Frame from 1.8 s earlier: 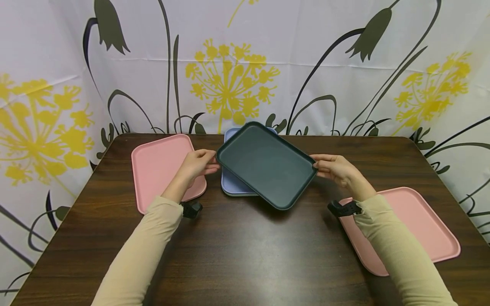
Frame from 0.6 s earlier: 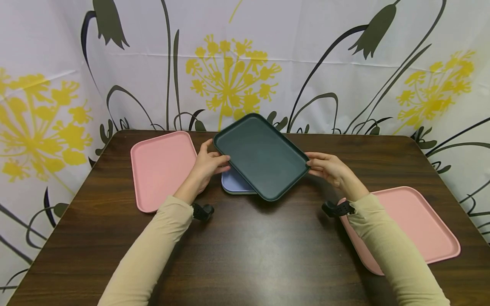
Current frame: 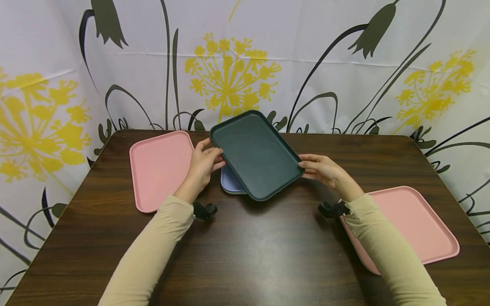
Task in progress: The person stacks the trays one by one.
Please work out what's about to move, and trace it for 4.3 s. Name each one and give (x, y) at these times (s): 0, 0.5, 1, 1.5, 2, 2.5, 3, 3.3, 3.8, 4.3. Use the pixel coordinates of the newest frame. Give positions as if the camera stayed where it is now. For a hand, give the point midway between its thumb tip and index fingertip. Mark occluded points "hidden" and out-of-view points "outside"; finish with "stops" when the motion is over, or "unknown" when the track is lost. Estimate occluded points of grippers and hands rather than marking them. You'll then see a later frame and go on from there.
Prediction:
left hand: (208, 144) (207, 144) (209, 144) (209, 142) (210, 141) (214, 143) (219, 148) (220, 148) (219, 149) (216, 153)
right hand: (289, 161) (284, 161) (282, 162) (281, 162) (280, 161) (282, 156) (280, 155) (279, 156) (278, 155) (275, 156)

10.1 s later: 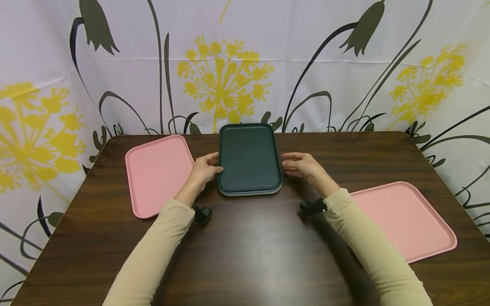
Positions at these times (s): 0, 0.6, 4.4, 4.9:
pink tray: (394, 224) (394, 224) (384, 222) (358, 207)
right hand: (273, 159) (309, 148) (389, 182) (367, 172)

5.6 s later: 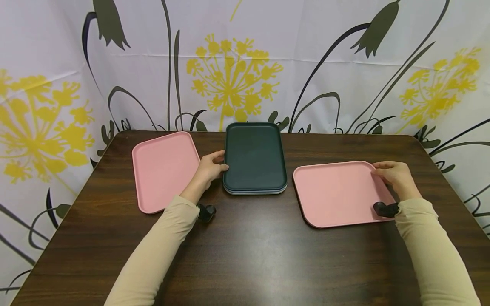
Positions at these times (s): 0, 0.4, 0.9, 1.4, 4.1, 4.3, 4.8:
pink tray: (343, 194) (344, 194) (343, 193) (339, 187) hidden (338, 172) (342, 172)
right hand: (358, 170) (365, 177) (366, 182) (359, 170) unknown

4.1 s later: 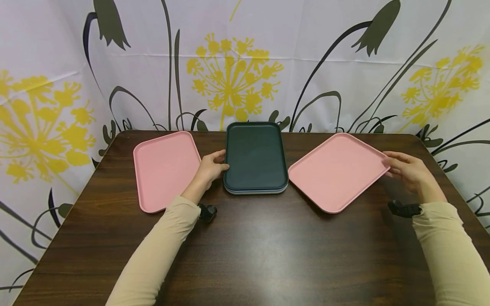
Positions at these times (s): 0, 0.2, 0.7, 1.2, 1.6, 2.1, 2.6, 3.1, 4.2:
pink tray: hidden (339, 171) (343, 172) (343, 171) (344, 170) (333, 167) (315, 166) (298, 169) (288, 173)
left hand: (218, 158) (218, 158) (218, 158) (218, 157) (218, 157) (214, 154) (226, 153) (237, 158) (241, 167)

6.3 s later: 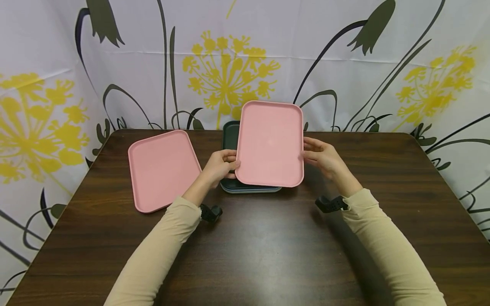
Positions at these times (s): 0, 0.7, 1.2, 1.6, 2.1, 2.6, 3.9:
pink tray: (270, 144) (269, 143) (266, 146) (263, 144) (260, 146) (256, 147) (254, 150)
left hand: (231, 157) (230, 155) (227, 154) (225, 153) (222, 154) (219, 155) (216, 157)
right hand: (292, 146) (290, 147) (287, 147) (284, 147) (280, 151) (276, 152) (273, 154)

